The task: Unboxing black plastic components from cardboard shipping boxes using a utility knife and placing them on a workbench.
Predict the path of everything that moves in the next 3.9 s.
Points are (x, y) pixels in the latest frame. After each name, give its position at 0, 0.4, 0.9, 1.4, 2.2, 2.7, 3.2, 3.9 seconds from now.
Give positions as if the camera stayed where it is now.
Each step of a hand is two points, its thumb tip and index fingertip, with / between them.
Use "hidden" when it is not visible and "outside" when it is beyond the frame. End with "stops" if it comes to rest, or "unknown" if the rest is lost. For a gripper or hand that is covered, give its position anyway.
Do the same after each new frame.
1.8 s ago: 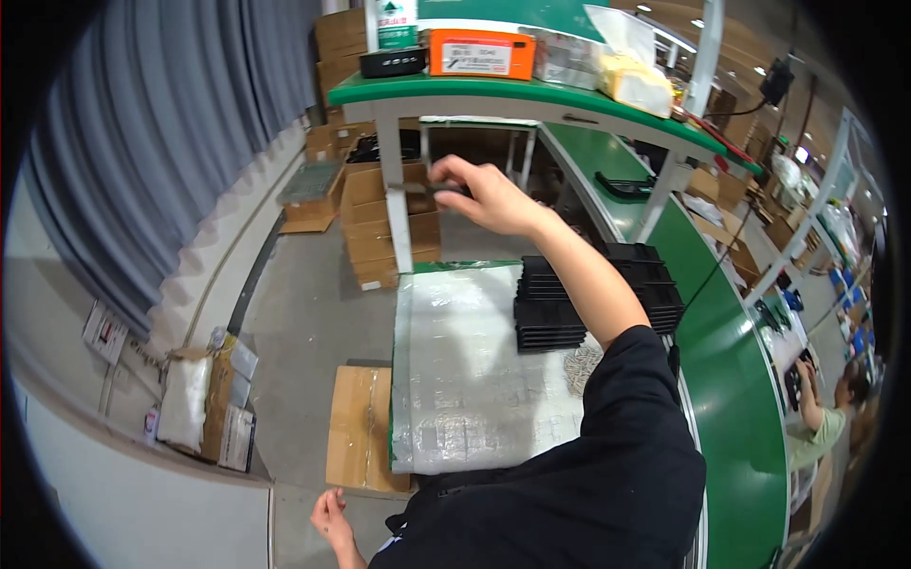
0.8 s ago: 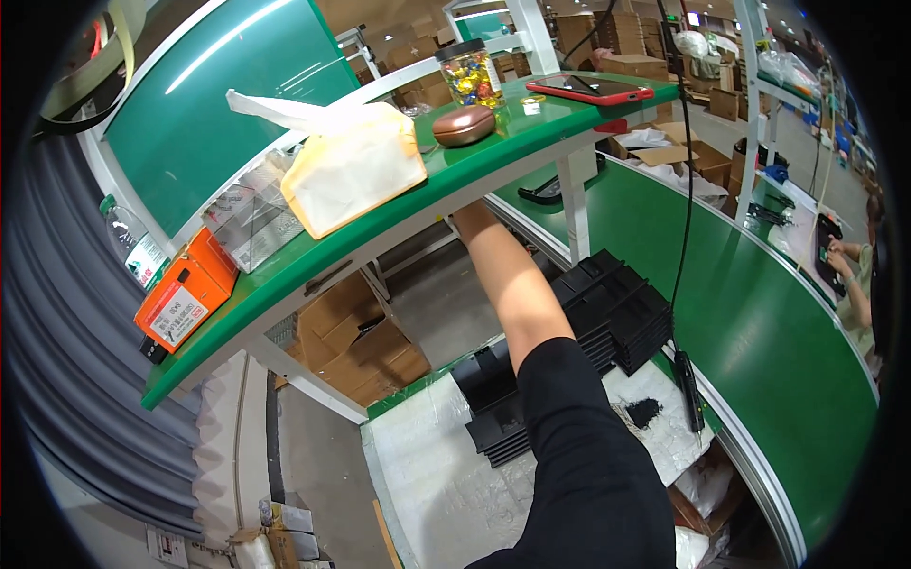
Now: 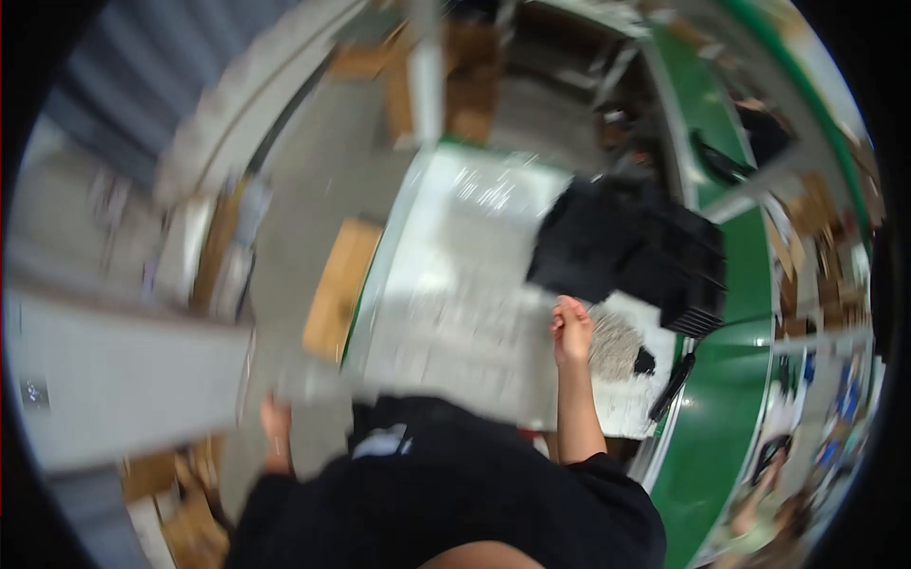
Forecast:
taped cardboard shipping box: (342, 289) (342, 289) (342, 289) (342, 289) (363, 299) stops
left hand: (290, 400)/(280, 391) (332, 390)/(327, 383) (320, 390)/(315, 382) (344, 405)/(345, 404) (348, 357)/(350, 359) (354, 322)/(357, 321) (308, 407)/(309, 407) (315, 397)/(317, 398)
right hand: (566, 299)/(563, 296) (525, 333)/(520, 347) (683, 134)/(675, 133) (632, 106)/(630, 105) (380, 280)/(384, 274) (392, 301)/(386, 289) (641, 121)/(640, 115) (803, 109)/(802, 107)

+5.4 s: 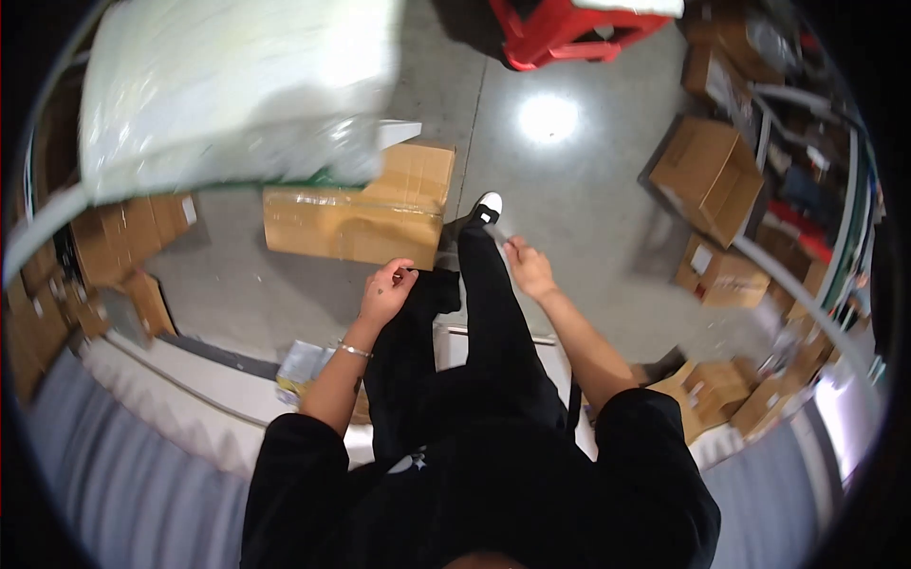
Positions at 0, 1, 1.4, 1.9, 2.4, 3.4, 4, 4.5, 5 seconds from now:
taped cardboard shipping box: (363, 213) (374, 209) (380, 209) (356, 197) (356, 197) (316, 204) stops
utility knife blade: (500, 238) (444, 187) (436, 268) (432, 205) (469, 197) (313, 181) (295, 187) (282, 192) (324, 207)
left hand: (414, 275)/(411, 266) (429, 169)/(443, 170) (432, 170)/(443, 171) (481, 256)/(481, 252) (250, 317)/(255, 301) (289, 213)/(285, 206) (293, 210)/(291, 205) (294, 209)/(295, 202) (285, 217)/(289, 215)
right hand: (504, 247)/(506, 246) (453, 197)/(452, 195) (445, 269)/(443, 268) (431, 215)/(431, 213) (466, 205)/(466, 203) (316, 183)/(316, 179) (277, 179)/(281, 176) (293, 197)/(291, 193) (338, 211)/(339, 208)

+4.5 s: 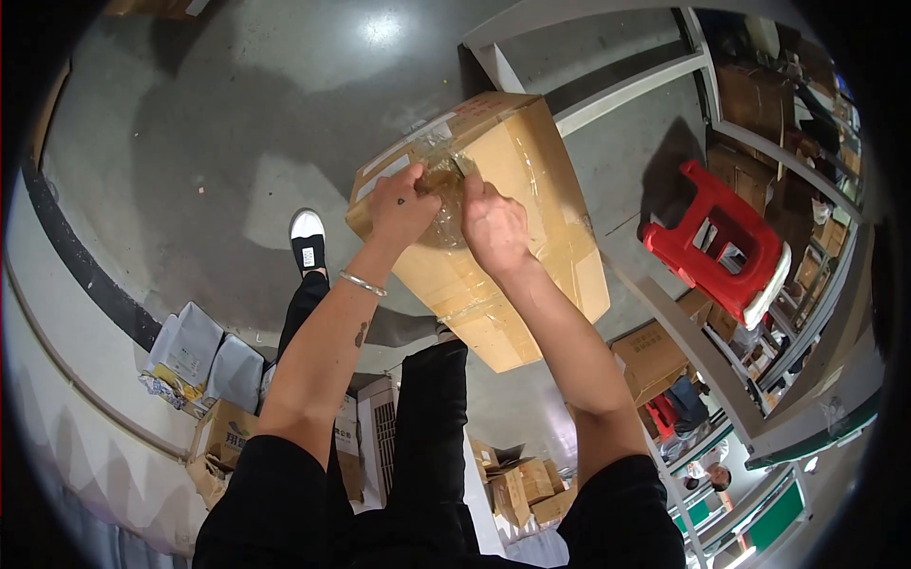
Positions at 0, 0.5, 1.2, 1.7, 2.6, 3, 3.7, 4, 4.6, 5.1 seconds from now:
taped cardboard shipping box: (491, 235) (496, 235) (496, 262) (453, 282) (480, 219) (492, 341) hidden hidden (473, 350) (461, 310)
utility knife blade: (458, 166) (477, 242) (561, 358) (584, 347) (581, 401) (677, 412) hidden hidden hidden hidden
left hand: (434, 198)/(430, 181) (413, 196)/(404, 189) (347, 210)/(346, 215) (267, 319)/(259, 314) (364, 261)/(383, 253) (417, 370)/(418, 373) (830, 349)/(866, 323) (824, 352)/(856, 328) (500, 386)/(478, 380) (470, 332)/(434, 336)
right hand: (477, 201)/(478, 190) (503, 273)/(501, 267) (566, 375)/(565, 369) (585, 360)/(587, 360) (580, 412)/(578, 409) (670, 424)/(669, 418) unknown

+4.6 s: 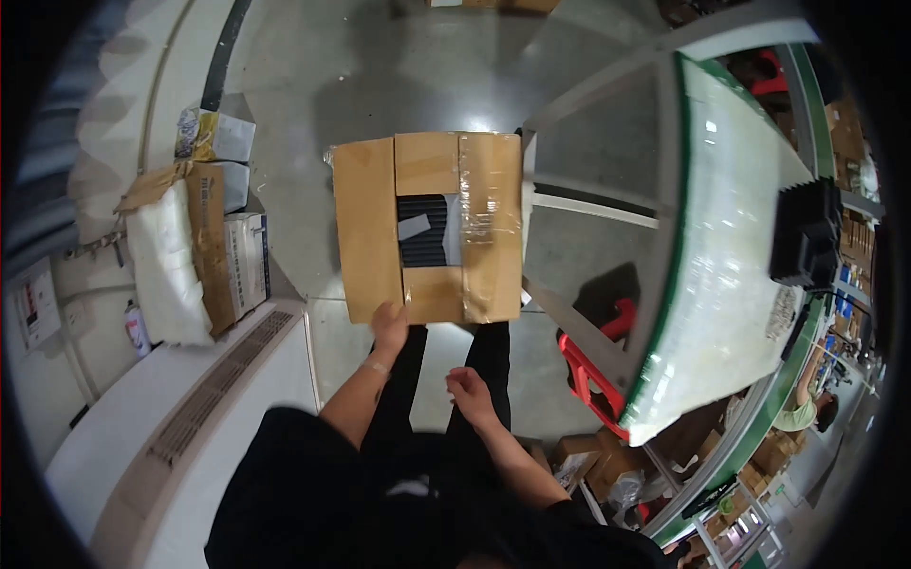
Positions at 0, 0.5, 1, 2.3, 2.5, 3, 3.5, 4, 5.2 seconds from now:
taped cardboard shipping box: (431, 228) (433, 220) (454, 221) (417, 220) (431, 227) (451, 227) (449, 202) (449, 208) (446, 249)
left hand: (409, 306)/(395, 298) (409, 279)/(377, 275) (404, 248)/(381, 224) (320, 219)/(333, 222) (343, 223)/(357, 225) (383, 233)/(394, 231) (386, 227)/(379, 224) (382, 228)/(377, 226) (455, 292)/(460, 269)
right hand: (450, 379)/(453, 368) (483, 241)/(495, 215) (553, 250)/(556, 250) (466, 265)/(483, 257) (487, 275)/(496, 274) (513, 229)/(516, 225) (484, 107)/(492, 94) (469, 133)/(477, 129) (451, 368)/(459, 352)

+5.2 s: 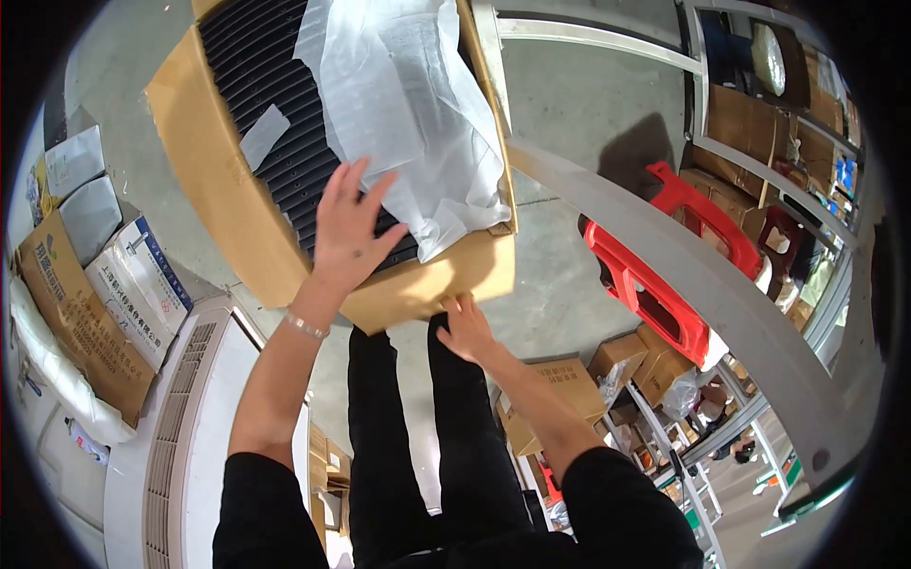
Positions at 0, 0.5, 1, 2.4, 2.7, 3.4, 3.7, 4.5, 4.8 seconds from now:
long white foam sheet: (406, 114) (403, 121) (359, 84) (248, 51) outside stops
stack of black plastic components: hidden hidden (449, 77) (430, 78) (421, 72) (418, 79) (420, 73) (432, 120) (585, 495)
left hand: (397, 222)/(391, 176) (428, 209)/(430, 202) unknown
right hand: (442, 327)/(447, 298) (466, 306)/(468, 309) (498, 185)/(496, 170) (440, 94)/(485, 67) (445, 90)/(485, 63) (448, 75)/(460, 57) (440, 86)/(467, 45) (444, 203)/(452, 128) unknown

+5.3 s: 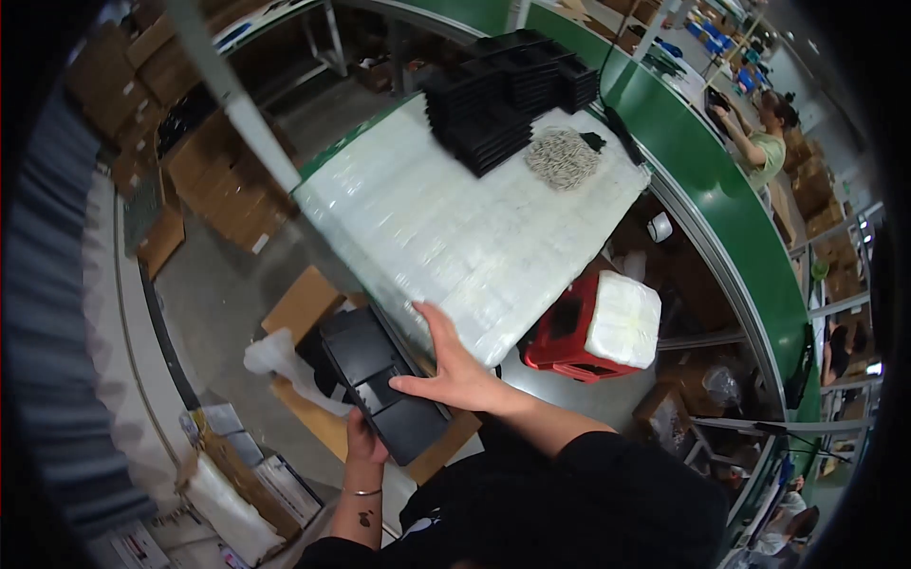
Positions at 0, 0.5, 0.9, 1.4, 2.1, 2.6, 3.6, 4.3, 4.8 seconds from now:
long white foam sheet: (285, 367) (285, 367) (285, 367) (285, 367) (285, 367) (303, 373) (331, 381) (338, 413) (444, 481)
stack of black plastic components: (382, 381) (509, 197) (465, 190) (408, 141) (414, 139) (407, 142) hidden hidden hidden
left hand: (357, 405)/(381, 377) (446, 218)/(469, 218) (408, 207)/(421, 218) (365, 134)/(367, 143) (392, 130)/(391, 139) (275, 228)/(280, 227) (342, 405)/(335, 401) (407, 463)/(407, 453) (439, 455)/(446, 447)
right hand: (400, 383)/(421, 306) (510, 217)/(509, 193) (458, 222)/(470, 196) (383, 163)/(429, 166) (408, 190)/(434, 175) (467, 156)/(459, 150) (385, 277)/(374, 244) (446, 462)/(443, 467) (460, 448)/(455, 442)

